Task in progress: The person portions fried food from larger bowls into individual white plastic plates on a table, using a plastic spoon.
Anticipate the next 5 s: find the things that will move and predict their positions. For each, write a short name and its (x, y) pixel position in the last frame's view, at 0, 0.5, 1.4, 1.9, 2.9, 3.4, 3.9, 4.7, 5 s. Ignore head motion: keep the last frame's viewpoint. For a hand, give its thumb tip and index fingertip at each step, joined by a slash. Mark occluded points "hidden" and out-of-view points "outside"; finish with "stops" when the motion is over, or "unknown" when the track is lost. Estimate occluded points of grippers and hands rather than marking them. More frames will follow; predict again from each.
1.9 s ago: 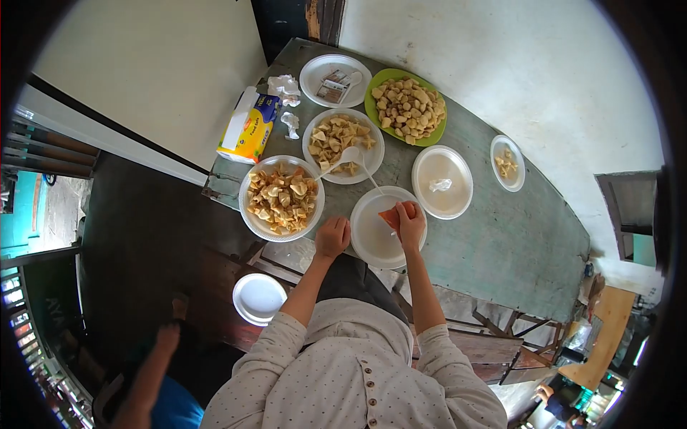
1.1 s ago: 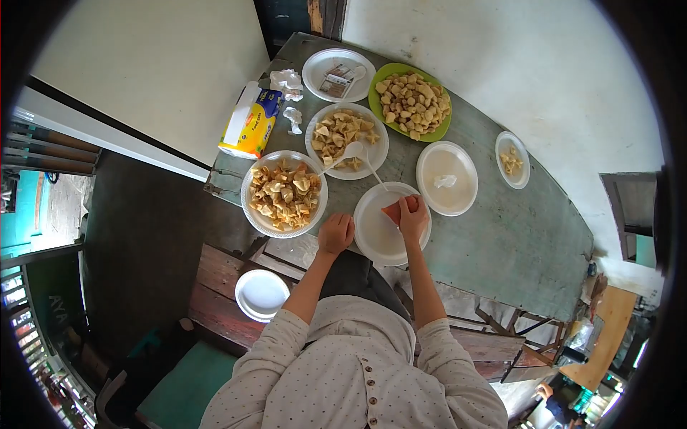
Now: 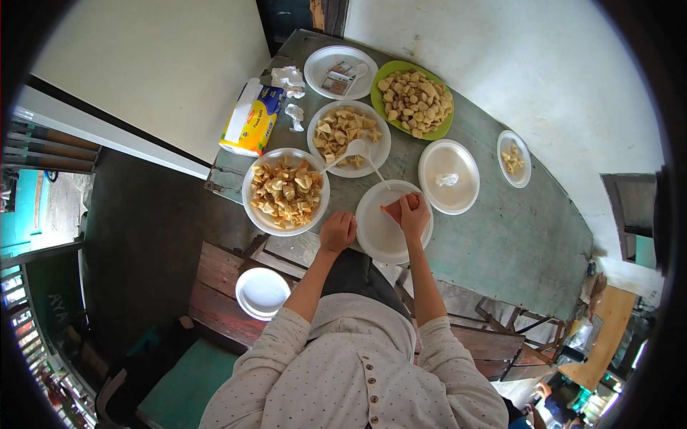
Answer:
small plastic bag of red sauce: (393, 211) (392, 212) (394, 212) (423, 234) (415, 239) (415, 239) (417, 240) (337, 204) (338, 201)
left hand: (354, 219)/(351, 218) (353, 219)/(350, 221) (353, 218)/(350, 220) (353, 218)/(350, 220) (354, 218)/(350, 219) (354, 218)/(351, 220) (354, 218)/(351, 219) (343, 216)/(332, 204) (339, 211)/(328, 201)
right hand: (404, 196)/(412, 193) (403, 198)/(410, 196) (405, 196)/(412, 194) (435, 221)/(441, 221) (424, 226)/(431, 223) (425, 226)/(431, 223) (429, 228)/(436, 226) (359, 195)/(351, 191) (351, 189)/(347, 184)

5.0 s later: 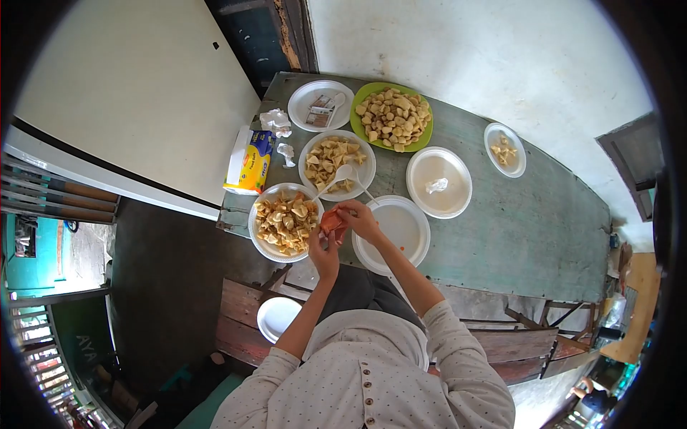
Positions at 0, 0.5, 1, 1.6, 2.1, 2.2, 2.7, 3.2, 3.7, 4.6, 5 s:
white plastic plate with sauce dabs: (393, 234) (393, 234) (393, 234) (389, 236) (397, 254) (398, 254) (398, 252) (397, 244) (393, 236) stops
white plastic spoon: (334, 182) (334, 182) (333, 182) (390, 196) (409, 244) (399, 239) (358, 182) (370, 180) (433, 229) (405, 260) (402, 260)
left hand: (333, 232)/(322, 224) (351, 244)/(343, 233) (346, 243)/(338, 230) (359, 252)/(359, 253) (369, 281)/(366, 283) (364, 270)/(362, 273) (365, 261)/(363, 263) (368, 263)/(366, 268) (366, 254)/(362, 255) (357, 250)/(352, 243) (357, 250)/(353, 244)
right hand: (340, 211)/(336, 206) (361, 208)/(358, 200) (341, 192)/(335, 186) (426, 206)/(414, 202) (437, 262)/(432, 256) (428, 254)/(421, 248) (373, 195)/(380, 183) (393, 188)/(388, 186) (437, 244)/(439, 249) (433, 258)/(421, 258) (424, 259)/(416, 260)

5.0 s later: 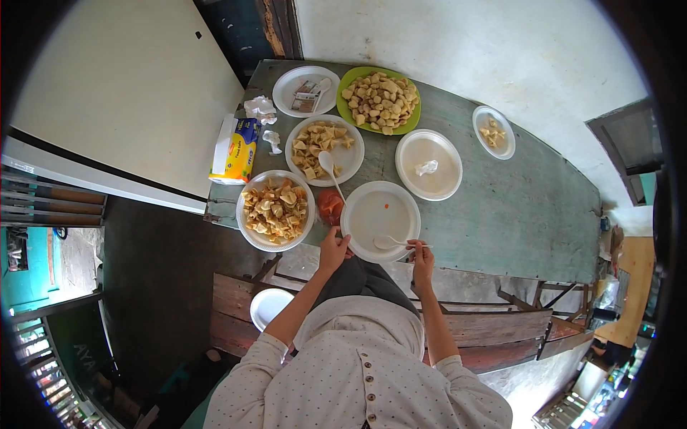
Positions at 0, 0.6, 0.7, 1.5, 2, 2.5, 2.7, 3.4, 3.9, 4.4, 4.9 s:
white plastic spoon: (395, 243) (394, 241) (396, 241) (406, 236) (394, 241) (410, 230) (404, 237) (400, 233) (399, 236) (409, 226) (421, 220)
right hand: (418, 242)/(409, 243) (418, 239)/(408, 241) (421, 239)/(412, 241) (429, 233)/(420, 236) (414, 235)/(406, 240) (434, 225)/(425, 227) (426, 229)/(417, 232) (421, 229)/(413, 231) (420, 227)/(412, 234) (431, 221)/(423, 224) (442, 217)/(434, 219)

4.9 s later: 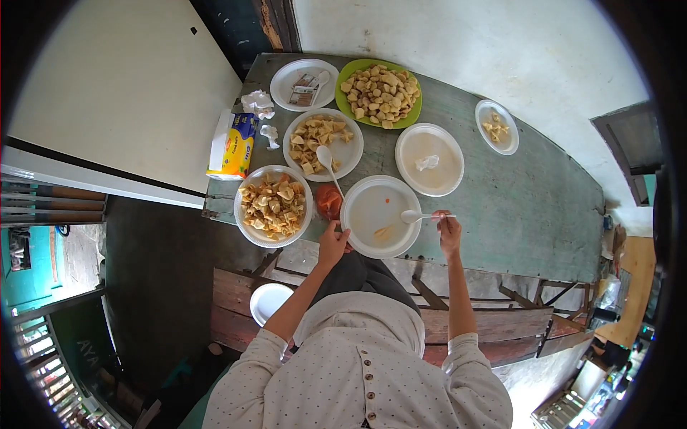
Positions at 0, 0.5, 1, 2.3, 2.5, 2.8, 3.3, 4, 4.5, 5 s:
white plastic plate with sauce dabs: (380, 217) (381, 217) (381, 217) (381, 213) (401, 232) (403, 233) (395, 241) (388, 218) stops
white plastic spoon: (421, 217) (417, 219) (420, 219) (437, 214) (432, 222) (430, 216) (417, 225) (388, 232) (417, 231) (407, 240)
left hand: (349, 230)/(344, 224) (349, 230)/(343, 223) (348, 230)/(343, 223) (358, 240)/(351, 234) (375, 271)/(373, 270) (369, 241)/(366, 240) (375, 270)/(372, 274) (370, 248)/(373, 255) stops
right hand: (442, 214)/(434, 215) (440, 216)/(431, 218) (439, 216)/(431, 218) (463, 221)/(453, 220) (458, 231)/(449, 228) (457, 226)/(446, 221) (447, 230)/(436, 227) (412, 232)/(404, 232) (439, 234)/(431, 234) (429, 243)/(422, 244)

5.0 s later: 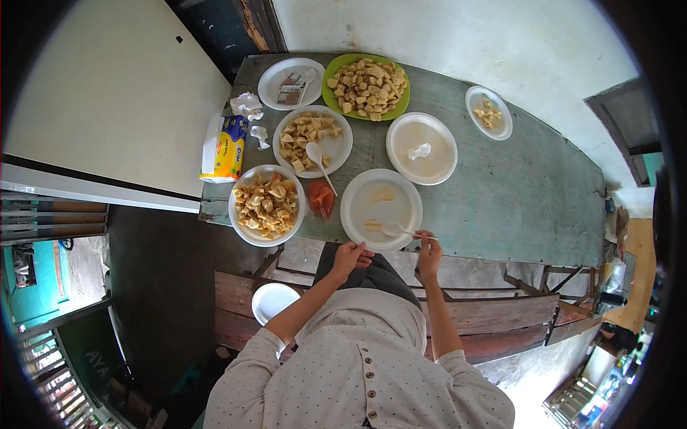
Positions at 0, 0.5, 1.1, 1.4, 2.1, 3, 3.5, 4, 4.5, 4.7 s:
white plastic spoon: (401, 232) (384, 227) (388, 229) (406, 232) (407, 232) (402, 228) (419, 227) (385, 231) (395, 221) (391, 227)
right hand: (424, 233)/(417, 235) (408, 231)/(401, 233) (412, 233)/(405, 234) (428, 234)/(424, 236) (427, 237)/(424, 238) (423, 235)/(418, 233) (438, 230)/(434, 230) (407, 234)/(401, 235) (418, 220)/(410, 223) (415, 222)/(408, 225)

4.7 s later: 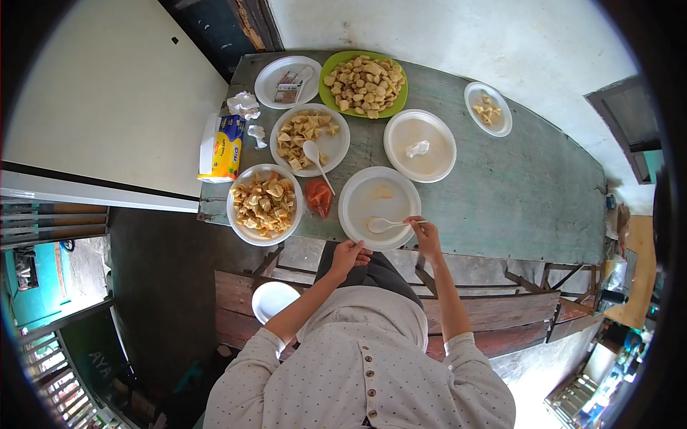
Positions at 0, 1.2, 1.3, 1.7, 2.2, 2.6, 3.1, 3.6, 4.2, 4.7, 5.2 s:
white plastic spoon: (390, 225) (394, 222) (398, 223) (410, 209) (428, 198) (404, 199) (402, 202) (393, 196) (377, 203) (376, 208) (394, 199)
left hand: (362, 240)/(367, 246) (362, 240)/(366, 246) (362, 240)/(366, 246) (362, 240)/(365, 247) (350, 242)/(343, 252) (324, 166)/(309, 167) (324, 170)/(314, 170) (344, 173)/(331, 179) (346, 225)/(345, 236) stops
right hand: (413, 220)/(407, 223) (418, 216)/(412, 220) (419, 216)/(413, 221) (432, 206)/(426, 208) (452, 202)/(445, 203) (437, 209)/(428, 208) (433, 218)/(424, 215) (415, 205)/(407, 202) (394, 217)/(390, 213) (395, 218)/(391, 215) (411, 214)/(407, 211)

